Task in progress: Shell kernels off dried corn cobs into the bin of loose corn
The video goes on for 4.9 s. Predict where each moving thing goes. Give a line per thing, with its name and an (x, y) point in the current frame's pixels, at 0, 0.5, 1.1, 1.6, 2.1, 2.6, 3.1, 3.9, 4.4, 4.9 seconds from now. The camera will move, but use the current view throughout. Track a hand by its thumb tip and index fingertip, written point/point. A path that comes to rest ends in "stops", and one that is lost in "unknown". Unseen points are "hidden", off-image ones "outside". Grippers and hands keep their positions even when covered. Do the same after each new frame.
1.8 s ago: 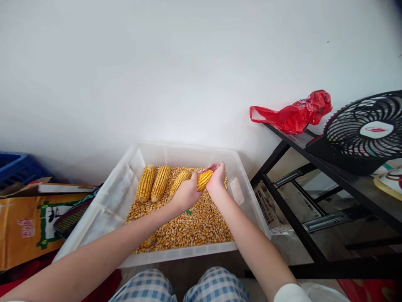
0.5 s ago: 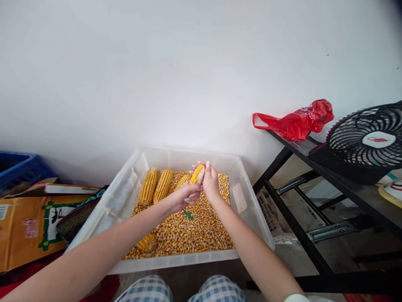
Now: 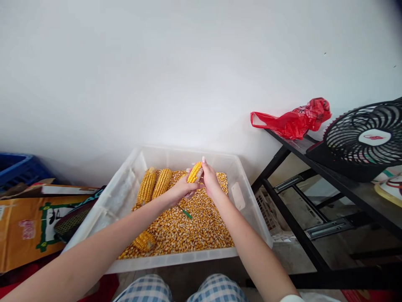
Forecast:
left hand: (204, 187)/(199, 183) (203, 187)/(201, 178) (199, 186)/(195, 180) (200, 185)/(199, 178) (198, 183)/(193, 179) (197, 185)/(194, 179) (198, 186)/(197, 176) (197, 185)/(194, 180) (195, 187)/(192, 181) (198, 185)/(196, 180)
right hand: (205, 158)/(196, 165) (203, 159)/(196, 162) (200, 162)/(194, 163) (207, 157)/(196, 161) (198, 164)/(193, 159) (194, 168)/(193, 159) (190, 171)/(193, 158) (196, 165)/(194, 158) (192, 172)/(195, 156) (194, 169)/(192, 159)

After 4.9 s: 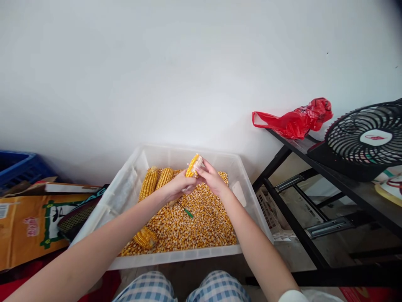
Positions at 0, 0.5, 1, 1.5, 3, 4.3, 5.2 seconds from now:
partly shelled yellow corn cob: (193, 168) (195, 170) (189, 167) (178, 175) stops
left hand: (200, 184)/(198, 179) (192, 164)/(198, 177) (193, 161)/(194, 172) (179, 159)/(176, 160) (174, 159)/(173, 163) stops
right hand: (196, 168)/(194, 158) (191, 172)/(196, 155) (187, 173)/(185, 170) (182, 175)/(180, 176) (180, 174)/(174, 181) (186, 174)/(178, 185) (183, 173)/(176, 180)

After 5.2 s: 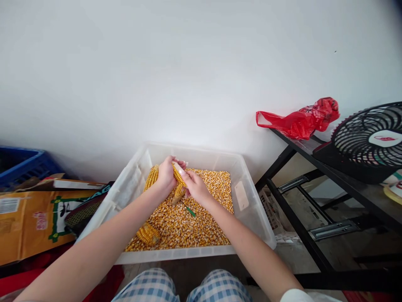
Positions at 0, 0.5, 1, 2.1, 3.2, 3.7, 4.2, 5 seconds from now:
partly shelled yellow corn cob: (180, 175) (178, 174) (177, 173) (180, 174) (200, 163) (207, 175) (212, 178) (207, 180)
left hand: (176, 159)/(177, 161) (174, 158)/(174, 160) (172, 159)/(172, 161) (178, 159)/(178, 163) (201, 175)/(203, 162) (206, 185)/(205, 180) (207, 188)/(205, 181) (203, 186)/(205, 180)
right hand: (186, 172)/(179, 178) (182, 176)/(179, 177) (179, 180)/(180, 181) (181, 179)/(183, 183) (206, 160)/(199, 163) (222, 156)/(213, 163) unknown

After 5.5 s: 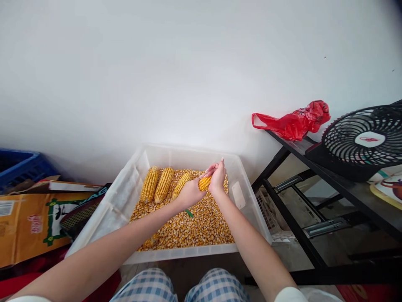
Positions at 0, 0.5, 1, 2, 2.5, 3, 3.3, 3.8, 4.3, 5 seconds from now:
partly shelled yellow corn cob: (204, 182) (204, 178) (195, 174) (194, 174) (195, 174) (192, 173) (189, 170) (190, 171) (190, 172) (192, 174)
left hand: (206, 190)/(209, 185) (211, 189)/(203, 190) (202, 180)/(199, 181) (198, 184)/(194, 184) (198, 183)/(200, 182) (196, 180)/(197, 179) (194, 179)/(196, 180) (194, 179)/(196, 177) (192, 179)/(196, 174) (190, 180)/(188, 175)
right hand: (224, 160)/(210, 170) (222, 158)/(205, 165) (201, 165)/(196, 172) (204, 163)/(200, 170) (205, 161)/(201, 170) (196, 166)/(193, 171) (198, 165)/(191, 167) (198, 164)/(193, 171) (199, 165)/(190, 169) (196, 165)/(196, 175)

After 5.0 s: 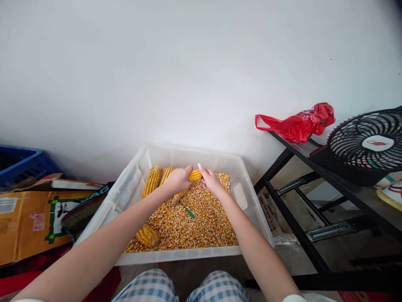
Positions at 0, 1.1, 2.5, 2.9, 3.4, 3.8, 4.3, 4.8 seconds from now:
left hand: (193, 180)/(190, 175) (191, 178)/(191, 174) (197, 177)/(193, 175) (201, 179)/(196, 180) (197, 179)/(197, 177) stops
right hand: (199, 166)/(199, 175) (200, 165)/(198, 173) (203, 162)/(196, 165) (200, 165)/(202, 170) stops

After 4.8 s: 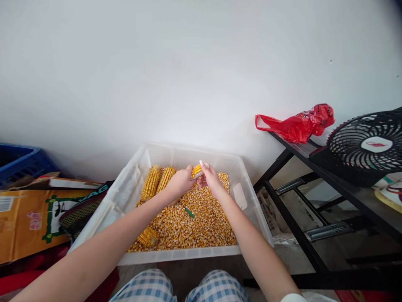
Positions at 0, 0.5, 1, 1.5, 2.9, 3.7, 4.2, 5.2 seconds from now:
left hand: (196, 177)/(192, 176) (197, 177)/(193, 175) (197, 179)/(196, 177) (196, 178)/(195, 174) (198, 178)/(198, 175) (199, 179)/(201, 183) (198, 178)/(197, 175) unknown
right hand: (203, 162)/(200, 170) (197, 167)/(200, 170) (195, 168)/(201, 168) (200, 165)/(200, 169) (204, 166)/(201, 171) (196, 171)/(199, 170) (197, 169)/(198, 170) (199, 168)/(202, 168)

